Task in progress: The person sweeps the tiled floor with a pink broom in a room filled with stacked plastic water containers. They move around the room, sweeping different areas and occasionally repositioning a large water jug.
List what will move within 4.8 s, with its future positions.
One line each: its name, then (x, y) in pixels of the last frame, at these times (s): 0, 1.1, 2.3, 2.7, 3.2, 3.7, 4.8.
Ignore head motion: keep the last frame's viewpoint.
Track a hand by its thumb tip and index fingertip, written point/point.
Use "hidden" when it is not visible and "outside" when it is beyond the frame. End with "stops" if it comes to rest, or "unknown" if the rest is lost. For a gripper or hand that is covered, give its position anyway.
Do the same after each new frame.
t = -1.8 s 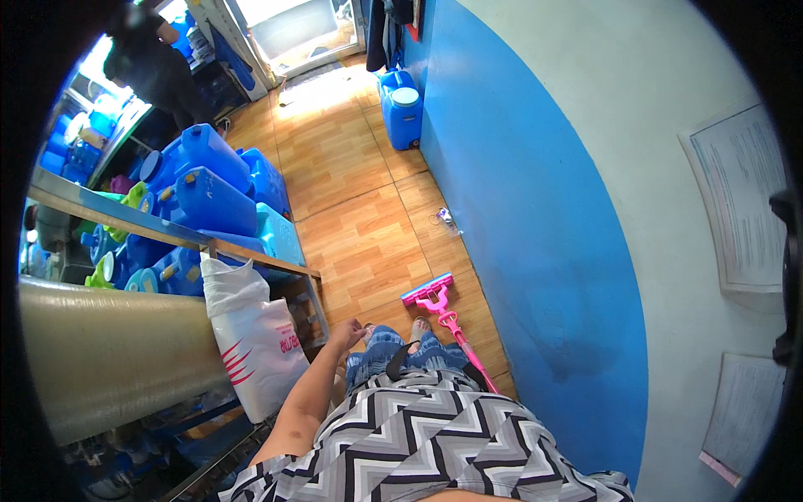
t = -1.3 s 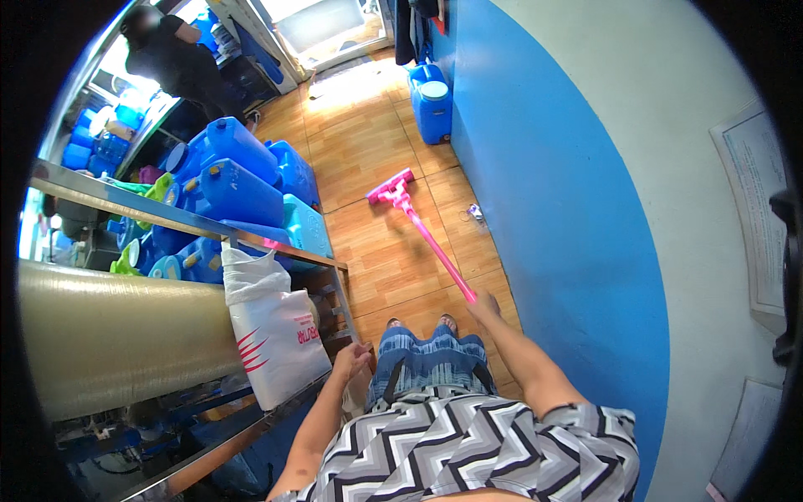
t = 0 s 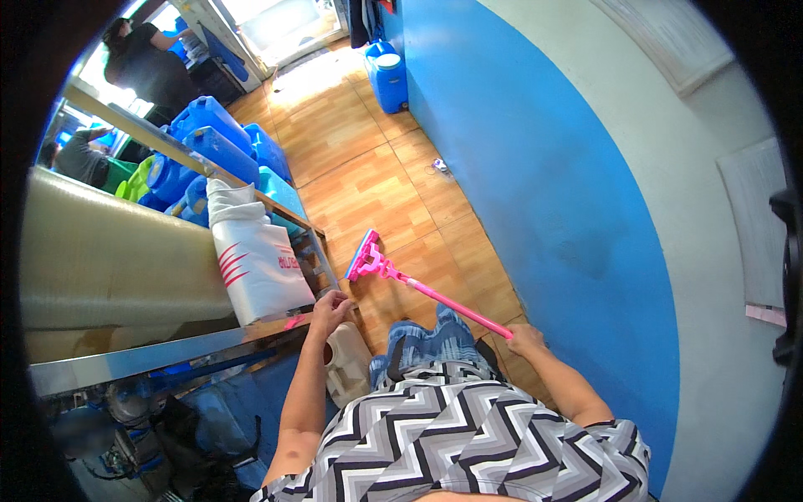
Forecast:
pink sponge mop: (414, 284) (470, 248) (574, 432) (551, 391) (476, 230) (419, 113) (327, 77)
left hand: (348, 302)/(344, 299) (375, 319)/(369, 314) (391, 314)/(386, 313) (349, 292)/(343, 291) (329, 264)/(325, 265) (329, 266)/(324, 268) (331, 248)/(327, 253)
right hand: (508, 341)/(508, 335) (514, 324)/(522, 327) (621, 470)/(634, 461) (565, 388)/(569, 386) (485, 181)/(488, 181) (454, 48)/(447, 40) (355, 47)/(358, 43)

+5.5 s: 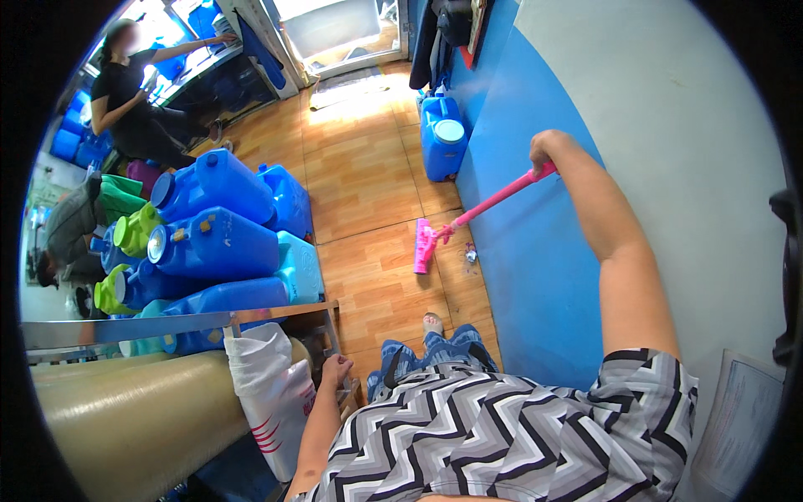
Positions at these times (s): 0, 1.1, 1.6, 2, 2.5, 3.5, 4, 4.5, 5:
pink sponge mop: (472, 215) (496, 290) (490, 340) (485, 225) (486, 212) (450, 132) (442, 162) (434, 200) hidden
left hand: (351, 364)/(345, 364) (344, 336)/(338, 335) (323, 297)/(318, 297) (308, 302)/(304, 301) (311, 296)/(307, 295) (352, 335)/(345, 339) (358, 333)/(352, 337) (403, 431)/(403, 430) (495, 449)/(496, 446)
right hand: (536, 178)/(543, 169) (523, 301)/(536, 306) (517, 288)/(523, 296) (528, 165)/(533, 172) (555, 167)/(554, 178) (496, 105)/(501, 109) (492, 122)/(504, 125) (344, 328)/(347, 327) (395, 491)/(401, 487)

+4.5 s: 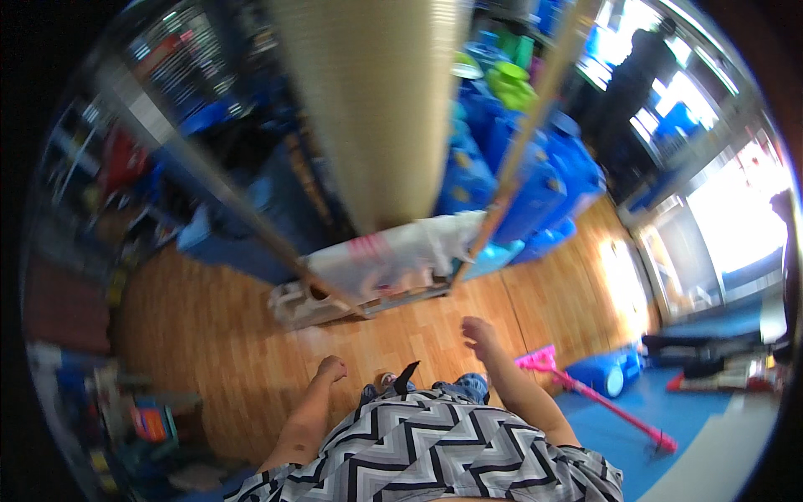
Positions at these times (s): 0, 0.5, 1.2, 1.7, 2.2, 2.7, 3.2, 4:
left hand: (345, 374)/(345, 374) (317, 458)/(318, 459) (290, 451)/(293, 453) (246, 444)/(250, 445) (178, 399)/(180, 399) (166, 394)/(169, 396) (122, 358)/(124, 360) (88, 348)/(89, 350)
right hand: (468, 323)/(466, 324) (290, 374)/(294, 380) (222, 336)/(223, 341) (182, 338)/(184, 341) (219, 282)/(221, 282) (145, 292)/(146, 291) (112, 299)/(113, 299) (83, 325)/(86, 325)

